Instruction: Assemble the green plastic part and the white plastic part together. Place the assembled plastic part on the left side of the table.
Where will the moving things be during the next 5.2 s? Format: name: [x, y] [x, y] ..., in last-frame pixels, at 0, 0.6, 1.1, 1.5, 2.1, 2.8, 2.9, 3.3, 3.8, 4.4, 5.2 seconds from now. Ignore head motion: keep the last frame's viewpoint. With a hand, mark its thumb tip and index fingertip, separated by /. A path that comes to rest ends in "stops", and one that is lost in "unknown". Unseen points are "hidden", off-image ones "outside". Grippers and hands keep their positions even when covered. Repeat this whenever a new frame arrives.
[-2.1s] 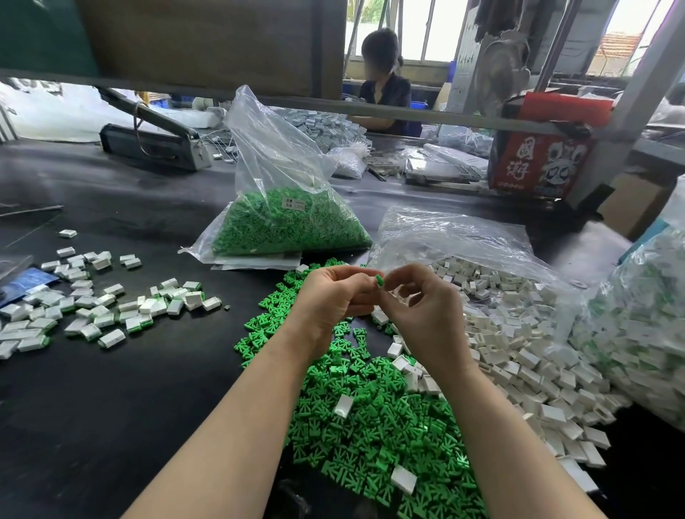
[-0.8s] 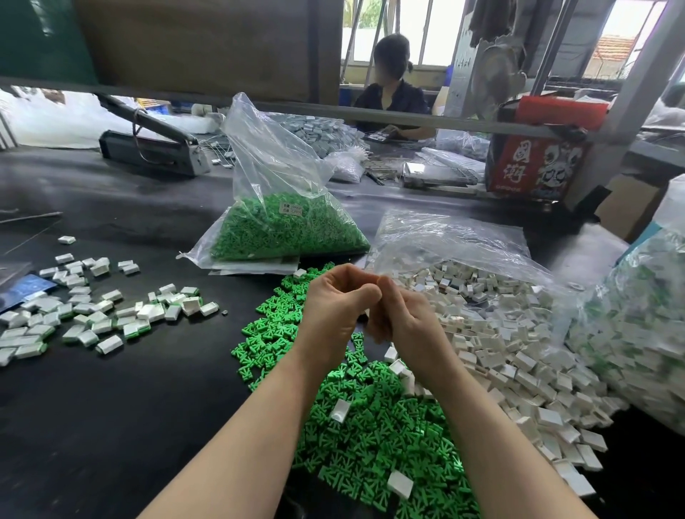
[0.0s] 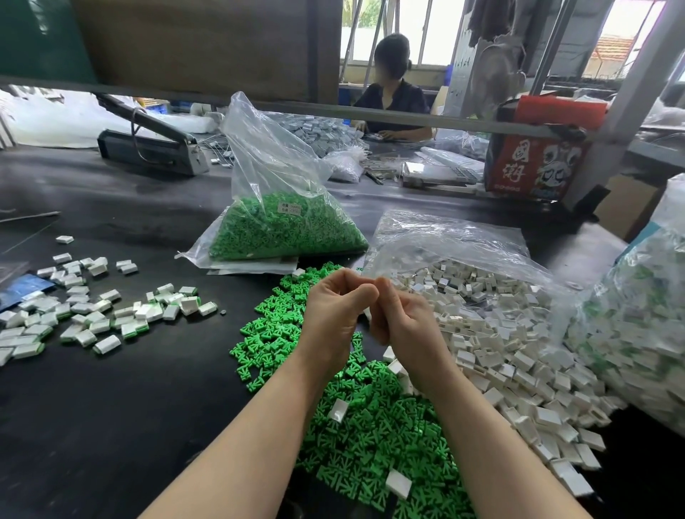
white plastic housing: hidden hidden hidden hidden hidden hidden hidden [379, 286] [379, 284] [283, 299] [181, 314]
left hand: [380, 297]/[378, 298] [381, 298]/[377, 300] [380, 298]/[373, 301] [379, 298]/[374, 300] [379, 298]/[372, 300] [378, 294]/[373, 298] [379, 294]/[378, 293] [380, 286]/[383, 279] [383, 287]/[378, 279] [170, 305]/[176, 305] [360, 331]/[353, 300]
right hand: [377, 276]/[376, 331] [377, 279]/[380, 332] [376, 281]/[378, 335] [377, 279]/[375, 335] [377, 280]/[375, 335] [376, 278]/[374, 331] [379, 274]/[372, 325] [385, 286]/[380, 312] [388, 281]/[379, 308] [390, 320]/[396, 334] [388, 332]/[379, 331]

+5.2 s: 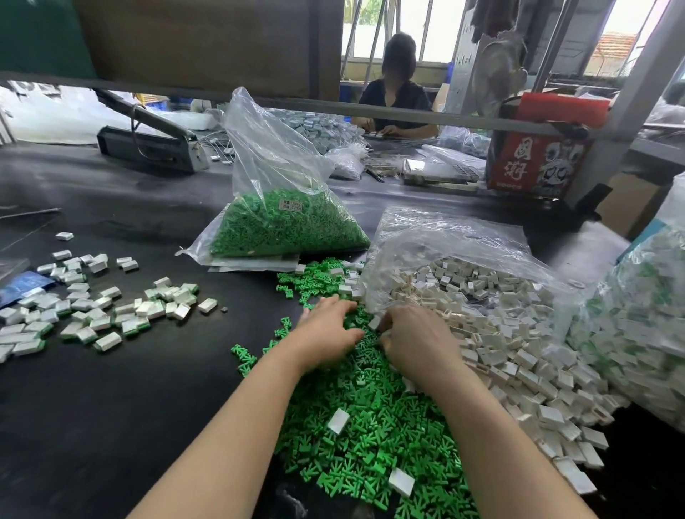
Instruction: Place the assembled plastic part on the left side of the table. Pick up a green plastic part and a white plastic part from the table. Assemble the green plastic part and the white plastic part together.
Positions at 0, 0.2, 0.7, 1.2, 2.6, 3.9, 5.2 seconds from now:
white plastic housing: hidden [377, 322] [358, 294] [350, 279] [365, 273] [371, 278] [367, 283]
left hand: [362, 329]/[355, 298] [362, 335]/[367, 306] [365, 295]/[360, 297] [346, 272]/[358, 276] [361, 275]/[364, 268] [370, 281]/[373, 274] [366, 282]/[369, 273]
right hand: [390, 330]/[381, 328] [381, 324]/[380, 317] [370, 305]/[371, 281] [346, 349]/[347, 336] [384, 280]/[380, 272] [379, 280]/[385, 260] [379, 279]/[388, 271]

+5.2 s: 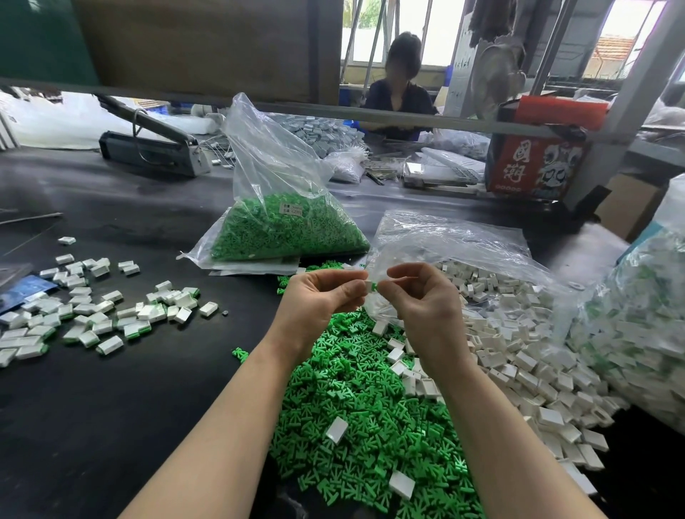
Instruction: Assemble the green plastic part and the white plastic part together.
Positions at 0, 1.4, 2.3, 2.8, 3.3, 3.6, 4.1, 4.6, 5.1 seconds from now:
white plastic housing: [367, 286] [371, 303] [370, 307] [371, 311] [353, 304] [323, 287] [365, 287] [370, 293] [371, 300]
left hand: [366, 285]/[369, 276] [371, 298]/[366, 317] [371, 306]/[371, 323] [369, 310]/[365, 329] [351, 300]/[331, 313] [325, 286]/[304, 300] [364, 289]/[369, 306] [368, 290]/[373, 307] [370, 303]/[378, 317]
right hand: [379, 282]/[388, 274] [374, 301]/[382, 325] [372, 308]/[383, 330] [372, 312]/[379, 335] [351, 306]/[367, 318] [398, 278]/[402, 299] [382, 276]/[388, 315] [376, 285]/[390, 319] [373, 296]/[390, 329]

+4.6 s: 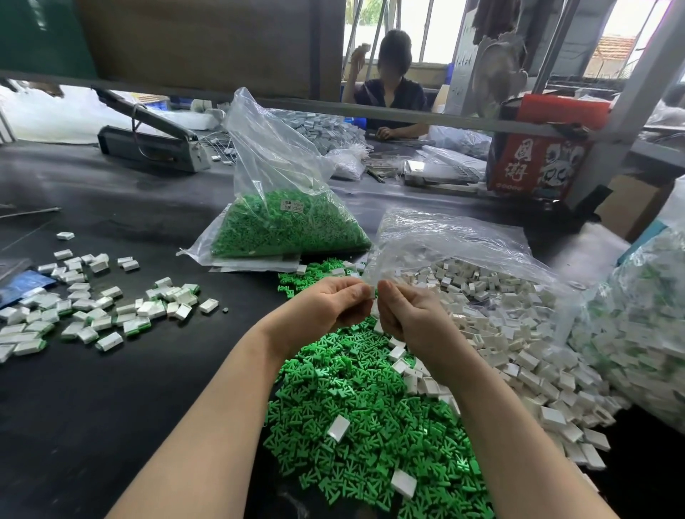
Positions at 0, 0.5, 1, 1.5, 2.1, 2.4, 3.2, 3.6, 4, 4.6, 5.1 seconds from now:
small green plastic clip: hidden hidden hidden hidden [380, 287] [375, 294] [376, 290] [377, 285] [378, 280] [379, 273] [387, 272]
white plastic housing: [372, 291] [374, 298] [373, 298] [371, 289] hidden hidden hidden hidden hidden [375, 277] [382, 274]
left hand: [370, 288]/[375, 305] [372, 301]/[380, 315] [375, 298]/[377, 317] [371, 292]/[377, 314] [374, 289]/[379, 310] [368, 299]/[370, 317] [369, 288]/[362, 308] [372, 297]/[384, 307] [376, 289]/[376, 304] [376, 277]/[385, 277] [382, 273]/[387, 269]
right hand: [378, 283]/[393, 317] [375, 294]/[392, 327] [374, 294]/[390, 326] [374, 283]/[370, 314] [371, 296]/[379, 302] [368, 298]/[377, 307] [377, 287]/[380, 308] [376, 292]/[383, 316] [376, 285]/[378, 311] [393, 272]/[365, 297] [389, 267]/[365, 288]

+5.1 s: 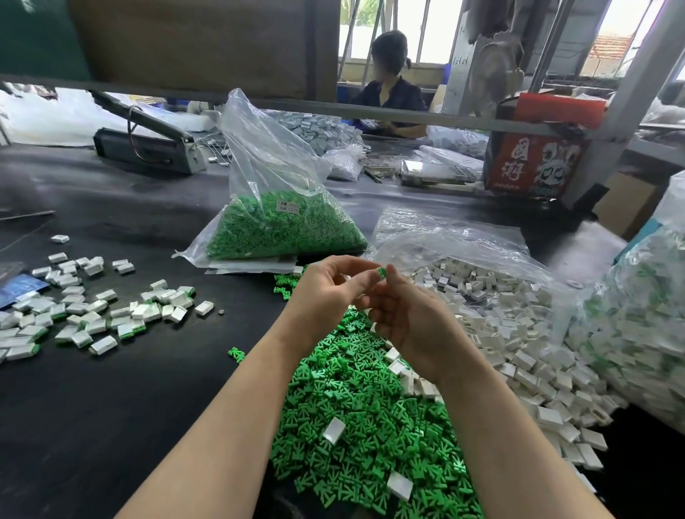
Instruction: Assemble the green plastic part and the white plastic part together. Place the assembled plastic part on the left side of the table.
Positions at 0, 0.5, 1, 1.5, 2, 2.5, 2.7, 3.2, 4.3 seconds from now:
white plastic housing: [378, 275] hidden hidden hidden hidden hidden [384, 275] [383, 274] [145, 328]
left hand: [377, 273]/[383, 270] [371, 274]/[381, 275] [372, 281]/[380, 278] [377, 286]/[377, 282] [379, 287]/[377, 288] [378, 284]/[379, 280] [382, 280]/[387, 268] [385, 281]/[389, 271] [249, 284]/[256, 281]
right hand: [385, 267]/[360, 289] [380, 273]/[356, 284] [378, 270]/[347, 296] [378, 274]/[363, 308] [377, 275]/[364, 307] [383, 267]/[362, 306] [390, 272]/[372, 296] [388, 272]/[378, 300] [386, 324]/[364, 315]

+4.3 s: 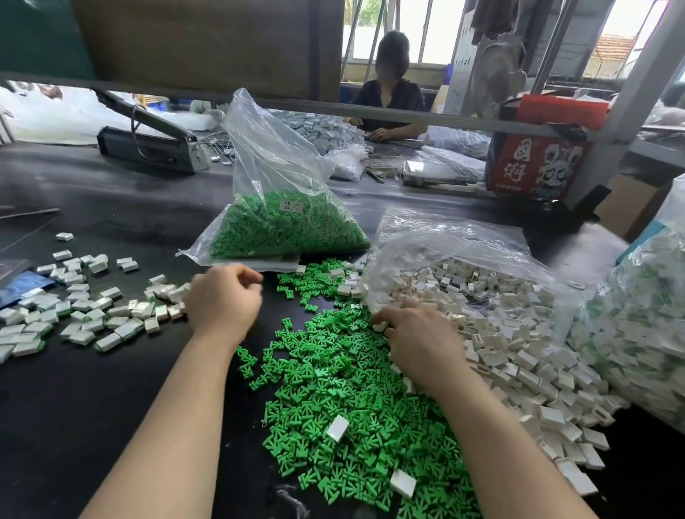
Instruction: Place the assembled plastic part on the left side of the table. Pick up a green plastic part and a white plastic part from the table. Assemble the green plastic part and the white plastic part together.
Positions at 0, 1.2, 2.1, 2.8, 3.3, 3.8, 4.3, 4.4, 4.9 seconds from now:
small green plastic clip: hidden hidden hidden [377, 278] [378, 279] [375, 285] [380, 292] [379, 294] hidden
white plastic housing: hidden [373, 281] [350, 270] [359, 273] [365, 282] [367, 285] [374, 294] stops
left hand: [253, 283]/[259, 279] [376, 290]/[381, 276] [352, 277]/[352, 270] [363, 279]/[359, 272] [373, 286]/[371, 282] [373, 289]/[373, 284] [370, 293]/[371, 311] [371, 294]/[371, 310] [373, 298]/[380, 305]
right hand: [389, 323]/[367, 314] [354, 358]/[351, 338] [359, 343]/[360, 338] [385, 282]/[384, 274] [385, 278]/[384, 271] [380, 280]/[374, 296] [383, 284]/[390, 311] [381, 287]/[388, 311] [376, 293]/[387, 317]

